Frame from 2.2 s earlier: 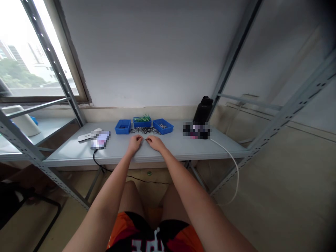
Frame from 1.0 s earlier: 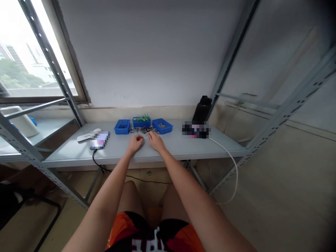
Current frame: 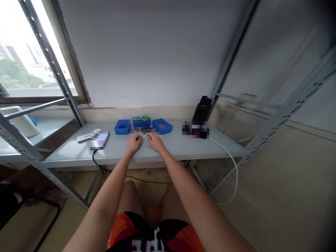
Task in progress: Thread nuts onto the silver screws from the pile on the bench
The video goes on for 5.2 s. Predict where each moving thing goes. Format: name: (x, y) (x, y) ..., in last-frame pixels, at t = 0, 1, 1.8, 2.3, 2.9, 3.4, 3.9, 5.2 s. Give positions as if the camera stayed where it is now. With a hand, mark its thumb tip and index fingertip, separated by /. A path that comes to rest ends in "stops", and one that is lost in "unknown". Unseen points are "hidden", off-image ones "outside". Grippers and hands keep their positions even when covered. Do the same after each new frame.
right hand: (148, 137)/(146, 137) (146, 140)/(145, 141) (147, 142)/(142, 141) (155, 135)/(155, 129) (157, 134)/(158, 127) (155, 138)/(154, 137) (152, 137)/(149, 136) (147, 141)/(145, 141)

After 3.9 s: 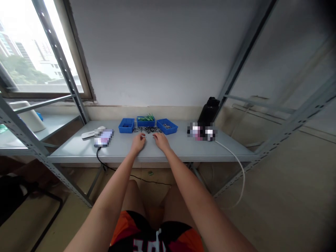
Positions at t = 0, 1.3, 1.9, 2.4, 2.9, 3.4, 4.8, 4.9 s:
left hand: (144, 139)/(146, 136) (146, 138)/(147, 139) (147, 139)/(148, 140) (145, 137)/(146, 138) (147, 139)/(148, 139) (147, 139)/(148, 139) (127, 127)/(124, 129) (126, 128)/(124, 129)
right hand: (155, 137)/(152, 136) (149, 140)/(148, 140) (151, 136)/(149, 136) (149, 138)/(148, 137) (147, 141)/(147, 141) (149, 138)/(147, 137) stops

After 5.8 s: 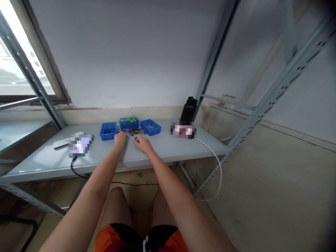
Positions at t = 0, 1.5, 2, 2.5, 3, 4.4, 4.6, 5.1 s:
left hand: (123, 136)/(124, 137) (131, 140)/(133, 140) (134, 142)/(135, 143) (132, 142)/(133, 142) (131, 139)/(132, 139) (133, 140)/(134, 140) (133, 140)/(135, 140) (131, 138)/(132, 139)

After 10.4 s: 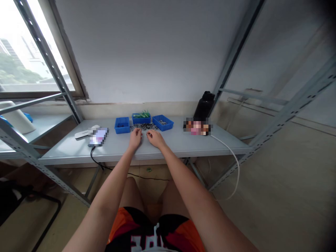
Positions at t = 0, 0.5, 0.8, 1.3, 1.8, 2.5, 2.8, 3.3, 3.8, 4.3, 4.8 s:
right hand: (147, 134)/(146, 136) (155, 129)/(156, 123) (156, 129)/(160, 121) (158, 129)/(158, 123) (150, 134)/(151, 134) (150, 132)/(146, 133) (150, 131)/(148, 133) (148, 133)/(145, 134) (145, 135)/(144, 137) (147, 133)/(145, 134) (150, 131)/(147, 131)

